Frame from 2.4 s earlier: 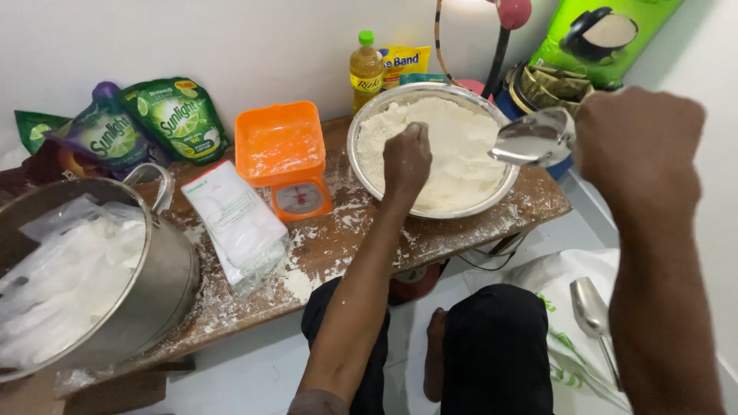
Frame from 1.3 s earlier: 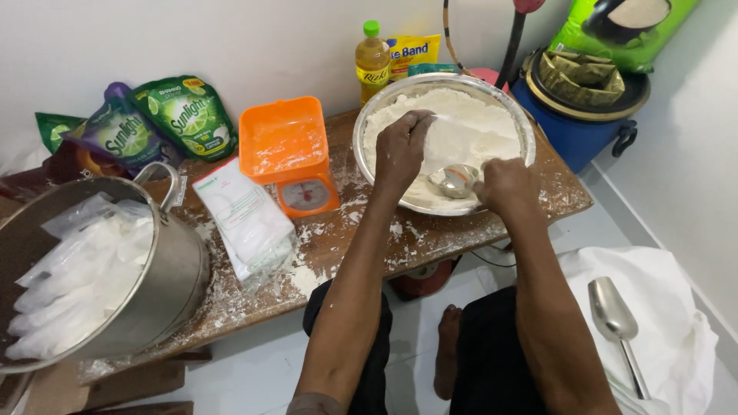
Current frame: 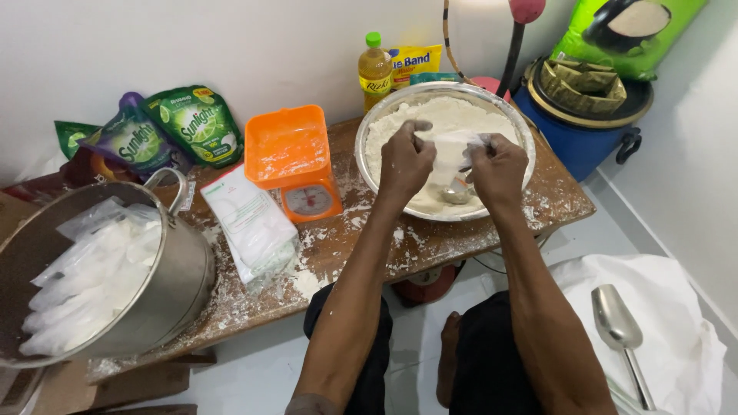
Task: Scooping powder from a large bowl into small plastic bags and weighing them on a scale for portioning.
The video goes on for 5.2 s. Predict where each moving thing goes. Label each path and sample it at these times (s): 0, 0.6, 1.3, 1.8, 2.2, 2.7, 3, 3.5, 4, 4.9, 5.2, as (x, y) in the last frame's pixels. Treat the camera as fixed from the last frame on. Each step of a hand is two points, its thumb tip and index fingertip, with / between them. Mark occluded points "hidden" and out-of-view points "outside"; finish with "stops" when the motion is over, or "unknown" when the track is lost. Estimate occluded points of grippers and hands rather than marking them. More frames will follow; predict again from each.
small clear plastic bag of powder: (450, 156) (436, 151) (358, 102) (250, 111) (255, 115) (272, 136) (275, 139) (267, 137) (262, 143) stops
left hand: (427, 145)/(427, 127) (423, 126)/(420, 121) (331, 49)/(334, 66) (196, 61)/(202, 76) (209, 74)/(214, 83) (234, 94)/(241, 107) (191, 102)/(236, 128) (254, 150)/(239, 136) (235, 162)/(234, 147) (222, 177)/(219, 162) (211, 184)/(212, 171)
right hand: (475, 146)/(470, 146) (452, 149)/(454, 144) (387, 67)/(400, 84) (272, 53)/(273, 71) (280, 65)/(277, 76) (288, 108)/(296, 113) (273, 84)/(305, 111) (268, 115)/(287, 111) (302, 98)/(312, 116) (379, 159)/(374, 158) (395, 172)/(387, 167)

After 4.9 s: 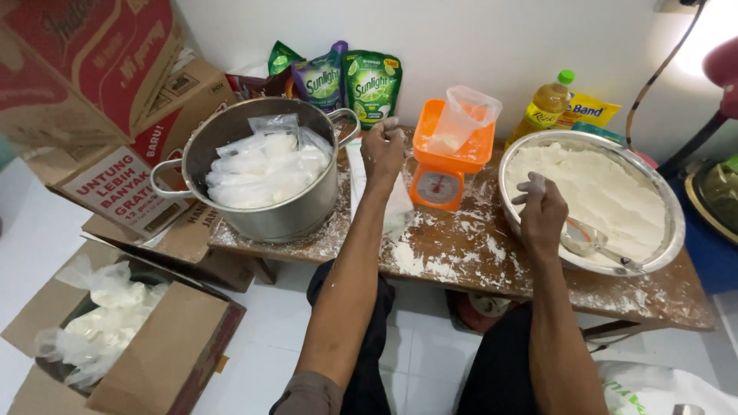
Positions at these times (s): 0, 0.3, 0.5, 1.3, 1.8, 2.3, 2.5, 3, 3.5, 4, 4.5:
small shiny metal scoop: (587, 240) (587, 240) (587, 240) (587, 240) (587, 240) (587, 240) (587, 240) (587, 240) (596, 238) (594, 230) (604, 215)
small clear plastic bag of powder: (462, 120) (462, 120) (462, 120) (473, 109) (512, 103) (625, 166) (650, 195) (662, 206) (626, 193) (605, 183) (608, 177)
left hand: (398, 134)/(399, 122) (387, 136)/(389, 127) (390, 131)/(389, 122) (460, 108)/(457, 90) (486, 86)/(493, 78) (615, 136)/(613, 133) (640, 161)/(639, 166) (645, 171)/(643, 174) (605, 159)/(606, 163) (584, 148)/(586, 154) (588, 145)/(592, 148)
right hand: (539, 177)/(529, 175) (546, 195)/(537, 188) (541, 184)/(530, 183) (493, 113)/(490, 125) (539, 94)/(527, 102) (654, 156)/(640, 164) (680, 190)/(672, 197) (681, 214)/(664, 228) (614, 257)/(613, 263) (618, 246)/(615, 251) (639, 242)/(630, 243)

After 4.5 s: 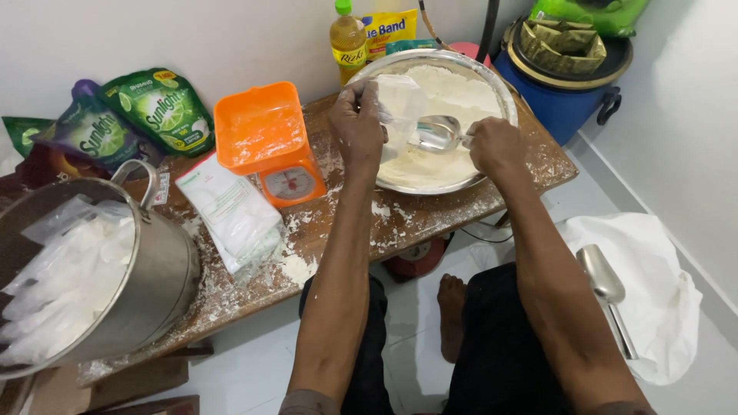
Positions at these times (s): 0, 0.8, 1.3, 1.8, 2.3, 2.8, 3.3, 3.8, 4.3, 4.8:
small shiny metal scoop: (437, 134) (410, 139) (419, 134) (437, 139) (427, 152) (467, 136) (525, 123) (524, 119) (496, 120) (481, 108)
small clear plastic bag of powder: (398, 112) (399, 113) (394, 114) (400, 113) (402, 112) (405, 109) (433, 114) (449, 121) (460, 123) (462, 112)
left hand: (370, 84)/(377, 84) (369, 85)/(374, 87) (365, 87)/(369, 87) (371, 84)/(376, 88) (372, 85)/(376, 86) (376, 80)/(380, 82) (410, 85)/(412, 90) (430, 97)/(432, 105) (446, 102)/(447, 117) (449, 105)/(448, 123)
right hand: (479, 141)/(474, 144) (436, 144)/(435, 150) (450, 149)/(447, 155) (470, 133)/(469, 141) (460, 152)/(457, 158) (499, 145)/(506, 149) (568, 138)/(568, 139) (588, 128)/(575, 131) (541, 120)/(554, 144) (522, 70)/(523, 93)

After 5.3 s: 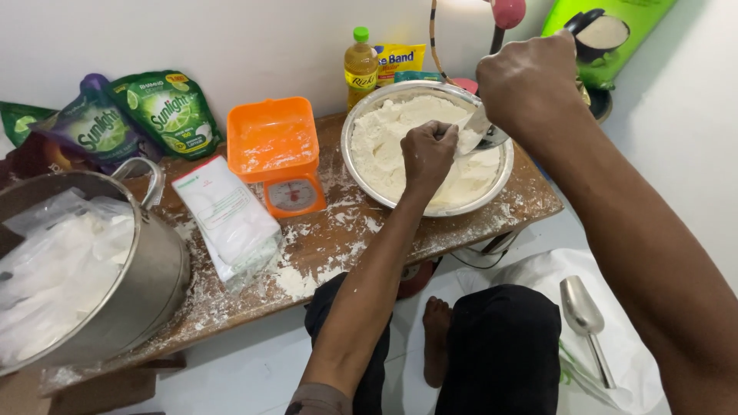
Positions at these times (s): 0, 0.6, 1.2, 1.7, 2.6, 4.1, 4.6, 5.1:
small shiny metal scoop: (484, 129) (490, 106) (527, 141) (454, 169) (443, 178) (436, 178) stops
small clear plastic bag of powder: (466, 139) (465, 145) (455, 135) (450, 139) (454, 144) (451, 142) (442, 142) (409, 123)
left hand: (455, 128)/(455, 143) (449, 126)/(451, 136) (434, 115)/(438, 122) (433, 114)/(435, 117) (441, 118)/(441, 120) (434, 128)/(438, 131) (422, 116)/(427, 120) (385, 94)/(389, 101)
right hand: (505, 92)/(503, 102) (539, 81)/(525, 74) (587, 138)/(580, 162) (486, 176)/(483, 180) (466, 186)/(466, 192) (474, 132)/(466, 139) (471, 123)/(463, 132) (437, 104)/(433, 121)

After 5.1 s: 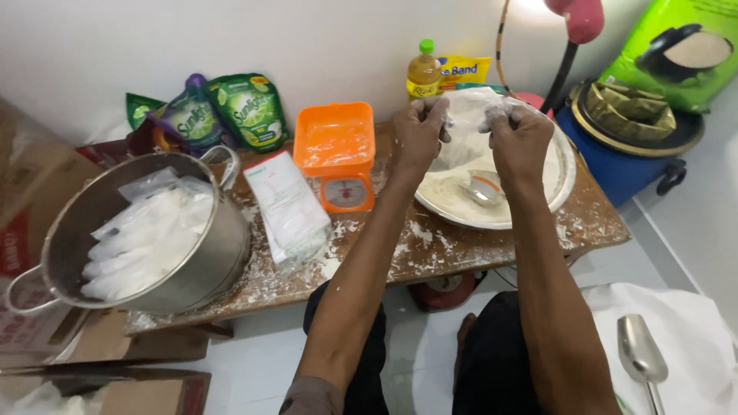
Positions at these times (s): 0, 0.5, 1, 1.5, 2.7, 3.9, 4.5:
small clear plastic bag of powder: (466, 129) (411, 110) (357, 93) (330, 105) (329, 119) (326, 123) (331, 118)
left hand: (445, 99)/(448, 106) (384, 76)/(390, 82) (322, 58)/(332, 65) (298, 84)/(306, 86) (290, 89)/(309, 109) (266, 110)/(282, 116) (315, 102)/(308, 108)
right hand: (496, 112)/(490, 128) (439, 89)/(435, 106) (376, 66)/(379, 93) (355, 89)/(350, 98) (339, 103)/(350, 117) (422, 140)/(417, 140) (342, 104)/(353, 118)

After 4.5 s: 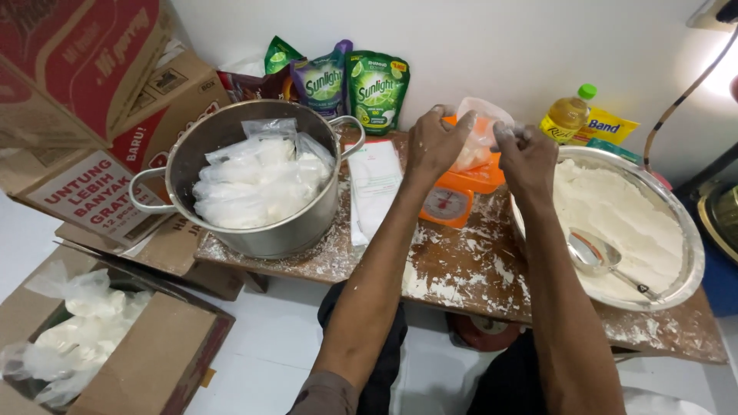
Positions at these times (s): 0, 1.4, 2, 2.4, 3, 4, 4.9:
small shiny metal scoop: (595, 255) (595, 255) (595, 255) (595, 255) (601, 256) (614, 235) (657, 228)
small clear plastic bag of powder: (479, 133) (633, 181) (663, 230) (651, 232) (638, 213) stops
left hand: (475, 113)/(452, 114) (613, 147)/(615, 154) (667, 194)/(660, 202) (660, 201)/(653, 211) (637, 176)/(632, 186) (635, 177)/(628, 185) (630, 174)/(624, 181)
right hand: (499, 123)/(499, 140) (679, 176)/(658, 187) (691, 238)/(677, 243) (679, 229)/(675, 233) (628, 279)/(629, 282) (639, 255)/(631, 262) (673, 255)/(668, 253)

